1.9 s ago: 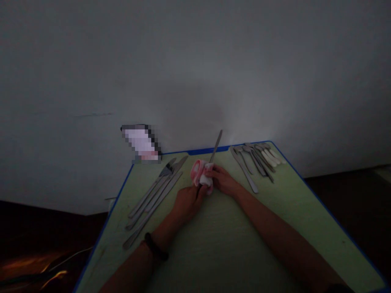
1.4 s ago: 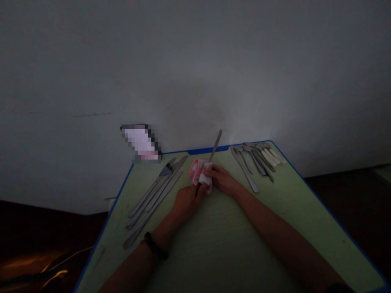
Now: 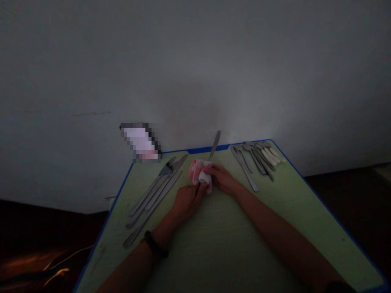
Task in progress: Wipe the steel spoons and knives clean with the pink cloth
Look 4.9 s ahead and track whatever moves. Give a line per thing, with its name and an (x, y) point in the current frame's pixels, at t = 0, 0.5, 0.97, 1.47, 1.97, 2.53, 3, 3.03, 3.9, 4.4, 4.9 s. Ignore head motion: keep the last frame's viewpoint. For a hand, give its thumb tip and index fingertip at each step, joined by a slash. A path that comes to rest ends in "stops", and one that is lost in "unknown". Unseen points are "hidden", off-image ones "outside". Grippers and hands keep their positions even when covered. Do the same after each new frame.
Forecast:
steel table knife: (208, 164) (208, 166) (207, 165) (209, 169) (209, 170) (209, 173) (211, 175) (212, 174) (214, 179) (210, 180) (208, 177)
pink and white cloth: (200, 174) (201, 174) (200, 174) (203, 171) (203, 172) (206, 172) (210, 170) (210, 170) (214, 165) hidden hidden
left hand: (205, 186)/(203, 194) (206, 187)/(204, 197) (208, 187)/(202, 196) (209, 191)/(204, 198) (208, 192)/(204, 194) (207, 193)/(204, 196) (208, 194)/(204, 198) (208, 194)/(205, 196) (210, 202)/(206, 205) (207, 197)/(201, 202) (206, 198)/(203, 201)
right hand: (205, 170)/(204, 171) (206, 168)/(204, 170) (205, 170)/(204, 171) (209, 163)/(207, 167) stops

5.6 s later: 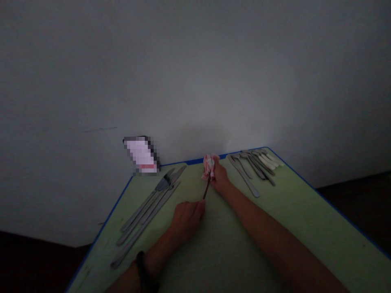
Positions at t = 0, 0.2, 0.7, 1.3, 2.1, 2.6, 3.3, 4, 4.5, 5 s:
pink and white cloth: (210, 167) (211, 168) (211, 167) (212, 169) (214, 170) (209, 174) (208, 174) (207, 176) (209, 174) (210, 172)
left hand: (203, 204)/(201, 220) (202, 199)/(199, 221) (198, 192)/(198, 212) (201, 193)/(200, 211) (209, 205)/(207, 219) (207, 201)/(206, 212) (212, 211)/(208, 218) (204, 205)/(204, 193) (204, 209)/(210, 187) (206, 210)/(208, 188)

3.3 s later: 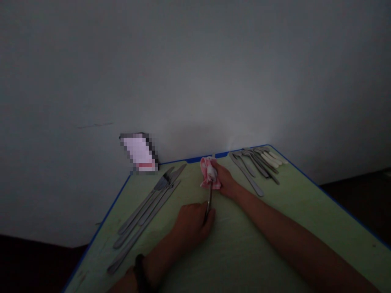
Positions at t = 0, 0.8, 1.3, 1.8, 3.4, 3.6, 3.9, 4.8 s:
pink and white cloth: (210, 173) (208, 174) (210, 172) (212, 170) (222, 165) (219, 167) (211, 171) (213, 170)
left hand: (214, 211)/(210, 218) (205, 205)/(206, 193) (206, 209)/(212, 186) (208, 210)/(210, 187) (213, 209)/(218, 197) (212, 204)/(215, 194) (211, 199)/(214, 200) (216, 211)/(219, 203)

